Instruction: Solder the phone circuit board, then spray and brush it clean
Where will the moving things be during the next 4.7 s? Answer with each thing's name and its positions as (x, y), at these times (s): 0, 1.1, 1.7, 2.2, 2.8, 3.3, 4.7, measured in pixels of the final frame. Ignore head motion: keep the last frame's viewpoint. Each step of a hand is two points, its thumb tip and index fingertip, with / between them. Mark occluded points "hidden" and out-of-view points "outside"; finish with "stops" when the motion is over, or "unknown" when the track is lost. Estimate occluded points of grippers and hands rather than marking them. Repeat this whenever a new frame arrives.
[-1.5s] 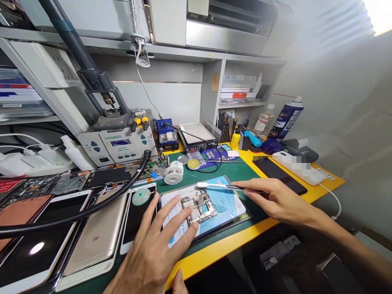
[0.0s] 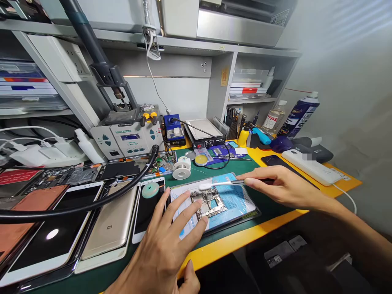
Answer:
white toothbrush with dark grip: (234, 182) (245, 187) (241, 184) (251, 187) (244, 190) (255, 177) (230, 189)
phone circuit board: (208, 203) (208, 203) (208, 203) (208, 203) (189, 174) (198, 191) (209, 200)
left hand: (180, 260)/(207, 223) (182, 258)/(208, 224) (189, 252)/(208, 223) (199, 215)/(198, 188) (186, 186)/(171, 165) (192, 200)/(182, 174) (199, 215)/(199, 181)
right hand: (246, 184)/(237, 183) (252, 187)/(245, 187) (252, 184)/(244, 183) (261, 187)/(252, 187) (255, 191)/(245, 189) (262, 180)/(252, 180) (240, 190)/(234, 188)

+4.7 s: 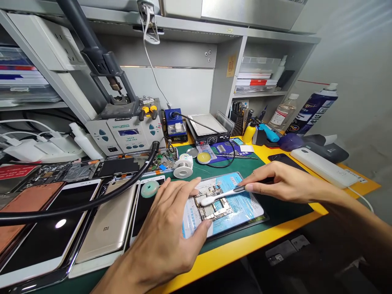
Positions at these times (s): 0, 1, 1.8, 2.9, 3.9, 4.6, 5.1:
white toothbrush with dark grip: (236, 190) (239, 190) (235, 188) (232, 183) (245, 180) (251, 186) (261, 194)
right hand: (248, 192)/(240, 189) (253, 190)/(244, 188) (250, 187)/(240, 184) (248, 181)/(239, 179) (253, 182)/(248, 180) (260, 188)/(254, 192) (264, 191)/(257, 194)

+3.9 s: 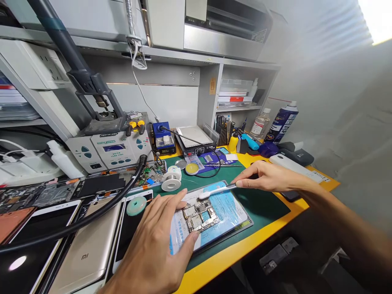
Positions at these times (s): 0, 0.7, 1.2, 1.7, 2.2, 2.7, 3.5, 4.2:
white toothbrush with dark grip: (228, 187) (235, 193) (244, 199) (236, 202) (234, 203) (239, 215) (250, 202) (231, 207)
right hand: (235, 189)/(232, 187) (242, 193)/(238, 198) (246, 196)/(242, 200) (251, 206)/(241, 203) (247, 209)/(236, 205) (255, 226)/(241, 217) (256, 201)/(248, 199) (244, 207)/(235, 203)

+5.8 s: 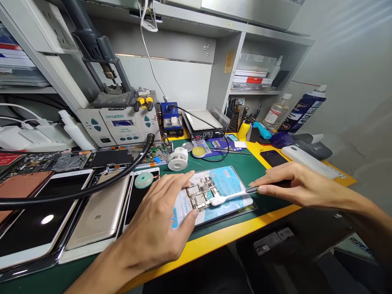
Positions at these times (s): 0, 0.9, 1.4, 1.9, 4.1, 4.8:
white toothbrush with dark grip: (247, 191) (254, 188) (258, 182) (245, 190) hidden (213, 180)
left hand: (191, 208)/(194, 174) (190, 208)/(193, 175) (186, 220)/(198, 193) (283, 268)/(268, 234) (269, 239)/(264, 226) (273, 238)/(263, 225)
right hand: (254, 193)/(246, 190) (268, 190)/(259, 186) (269, 184)/(261, 186) (259, 193)/(247, 187) unknown

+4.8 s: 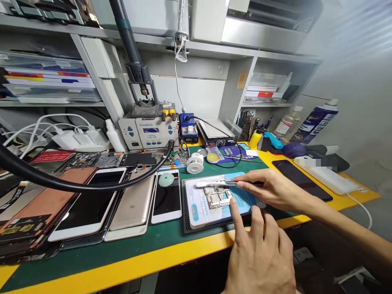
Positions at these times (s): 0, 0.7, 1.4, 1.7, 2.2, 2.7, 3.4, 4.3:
white toothbrush with dark grip: (229, 183) (240, 191) (244, 188) (249, 193) (247, 194) (246, 195) (237, 185) (239, 181)
left hand: (289, 241)/(278, 229) (288, 239)/(277, 230) (294, 235)/(287, 232) (284, 232)/(284, 231) (265, 245)/(250, 221) (280, 249)/(254, 217) (276, 243)/(251, 213) (273, 242)/(249, 211)
right hand: (240, 187)/(233, 184) (249, 191)/(241, 190) (257, 189)/(249, 188) (260, 191)/(255, 193) unknown

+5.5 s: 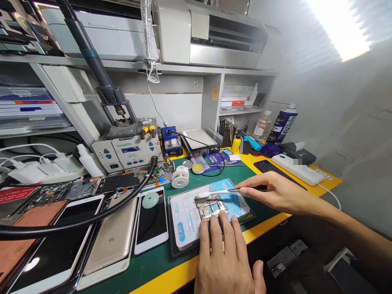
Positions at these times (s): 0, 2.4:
white toothbrush with dark grip: (230, 191) (255, 179)
right hand: (240, 191)/(234, 192) (267, 166)/(264, 173)

